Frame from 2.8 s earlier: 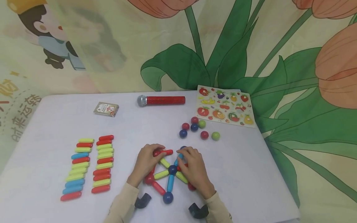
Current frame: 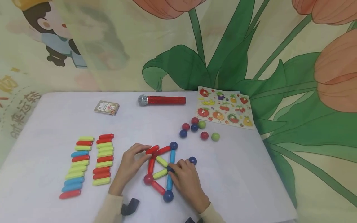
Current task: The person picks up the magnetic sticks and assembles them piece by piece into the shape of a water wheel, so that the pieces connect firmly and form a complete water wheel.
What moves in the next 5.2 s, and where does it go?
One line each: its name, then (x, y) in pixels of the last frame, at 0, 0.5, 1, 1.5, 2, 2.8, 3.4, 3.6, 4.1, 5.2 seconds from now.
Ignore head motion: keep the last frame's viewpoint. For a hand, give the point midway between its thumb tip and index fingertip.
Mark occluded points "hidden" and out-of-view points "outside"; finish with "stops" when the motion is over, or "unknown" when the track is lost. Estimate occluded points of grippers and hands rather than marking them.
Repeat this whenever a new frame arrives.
red magnetic stick: (163, 151) hidden hidden hidden hidden (153, 163) (153, 163) (152, 163) (152, 167) (152, 188)
red magnetic stick: (152, 150) (154, 158) (171, 147) (169, 149) (169, 150) (168, 150) (168, 150) (168, 150) (164, 151) (154, 166)
yellow-green magnetic stick: (102, 181) (102, 181) (102, 181) (102, 181) (102, 181) (102, 181) (108, 180) (128, 165) (159, 149) (173, 150)
left hand: (150, 153) (152, 161) (169, 149) (167, 151) (165, 151) (93, 184) (102, 184) (124, 167) (154, 152) (169, 151)
right hand: (168, 170) (168, 170) (168, 172) (179, 155) (176, 153) (176, 169) (175, 171) (171, 173) (168, 171) (173, 167)

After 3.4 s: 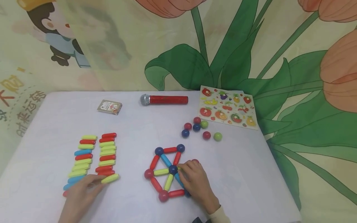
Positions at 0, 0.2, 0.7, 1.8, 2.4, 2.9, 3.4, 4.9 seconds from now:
red magnetic stick: (155, 162) (154, 162) (154, 166) (154, 187) (154, 187) (154, 187) (154, 187) (158, 189)
red magnetic stick: (170, 150) (170, 150) (166, 150) (156, 165) stops
yellow-green magnetic stick: (110, 179) (130, 164) (160, 148) (175, 149) (175, 152) (173, 155) (172, 154) (170, 152)
red magnetic stick: (106, 173) (106, 173) (106, 173) (106, 173) (106, 173) (106, 173) (106, 173) (164, 151)
left hand: (104, 182) (126, 166) (156, 151) (171, 150) (172, 153) (172, 156) (136, 156) (162, 152)
right hand: (176, 171) (172, 173) (170, 170) (175, 167) (187, 158) (184, 157) (177, 167) (170, 174)

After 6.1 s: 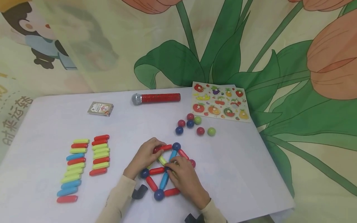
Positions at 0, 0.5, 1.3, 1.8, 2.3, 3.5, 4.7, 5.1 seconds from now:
red magnetic stick: (98, 172) (98, 172) (98, 172) (98, 172) (98, 172) (137, 158) (169, 166) (168, 165)
red magnetic ball: (200, 131) (200, 131) (200, 131) (200, 131) (200, 131) (200, 131) (200, 131) (188, 139)
left hand: (164, 149) (164, 149) (164, 149) (164, 149) (129, 151) (136, 161) (170, 169) (169, 167)
right hand: (165, 169) (174, 152) (176, 150) (175, 149) (182, 153) (190, 153) (196, 134) (185, 141)

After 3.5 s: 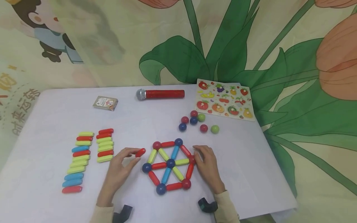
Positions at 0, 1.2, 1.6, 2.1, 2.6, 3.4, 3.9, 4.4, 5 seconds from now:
red magnetic stick: (140, 152) (172, 162) (171, 160) hidden hidden hidden hidden hidden hidden
red magnetic ball: (204, 128) (203, 128) (192, 136) (171, 159) stops
yellow-green magnetic stick: (105, 159) (105, 159) (105, 159) (105, 159) (105, 159) (107, 159) (133, 151) (186, 148) (183, 155)
left hand: (140, 155) (172, 165) (172, 163) (170, 163) (164, 161) (102, 163) (130, 153) (177, 154) (174, 161)
right hand: (193, 150) (199, 131) (188, 137) (167, 160) (172, 159) (188, 153) (189, 150) (179, 148) (179, 156)

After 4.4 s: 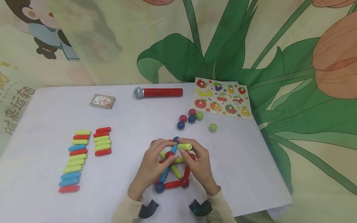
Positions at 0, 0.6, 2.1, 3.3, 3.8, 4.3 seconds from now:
yellow-green magnetic stick: (185, 147) (181, 154) stops
red magnetic stick: (103, 152) (103, 152) (104, 153) (201, 146) (194, 154) (194, 154)
left hand: (176, 153) (173, 159) (99, 156) (184, 156) stops
right hand: (178, 147) (178, 155) (193, 153) (195, 146) (188, 157) (189, 157)

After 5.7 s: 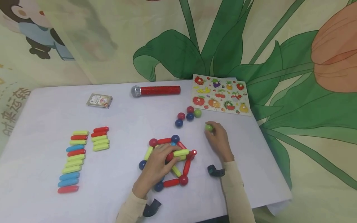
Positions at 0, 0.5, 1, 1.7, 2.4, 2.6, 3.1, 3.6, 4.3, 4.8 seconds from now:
magnetic stick-and-ball wheel: (168, 160) (167, 160) (167, 160) (167, 160) (167, 159) (166, 154) (163, 145) (160, 147) stops
red magnetic stick: (171, 183) (171, 183) (171, 183) (171, 183) (171, 180) (174, 173) (177, 160) (178, 152) stops
red magnetic stick: (151, 175) (151, 175) (151, 175) (151, 175) (150, 174) (153, 171) (157, 166) (165, 167) stops
yellow-green magnetic stick: (148, 153) (148, 153) (148, 153) (148, 153) (148, 152) (146, 151) (144, 152) (146, 165) stops
red magnetic stick: (165, 141) (165, 141) (165, 141) (165, 141) (163, 139) (158, 136) (151, 132) (140, 144) stops
red magnetic ball: (170, 156) (168, 156) (169, 156) (167, 155) (167, 154) (165, 148) (163, 139) (159, 142) stops
yellow-green magnetic stick: (181, 152) (181, 152) (181, 152) (181, 152) (180, 151) (177, 143) (172, 130) (162, 130) stops
red magnetic stick: (192, 154) (192, 154) (192, 154) (192, 154) (190, 154) (186, 144) hidden hidden hidden hidden
green magnetic ball: (209, 128) (194, 147) (193, 149) (194, 150) (193, 149) (189, 138) (180, 122) (165, 119) stops
yellow-green magnetic stick: (101, 147) (101, 147) (101, 147) (101, 147) (103, 148) (105, 147) (143, 139) (140, 159) (178, 138) (171, 138)
left hand: (179, 156) (179, 154) (179, 155) (111, 144) (100, 150) (103, 149) (142, 143) (140, 161) (142, 149) (97, 143)
right hand: (205, 127) (192, 147) (191, 149) (195, 155) (180, 177) (182, 168) (183, 152) (180, 145) (181, 138) (174, 137)

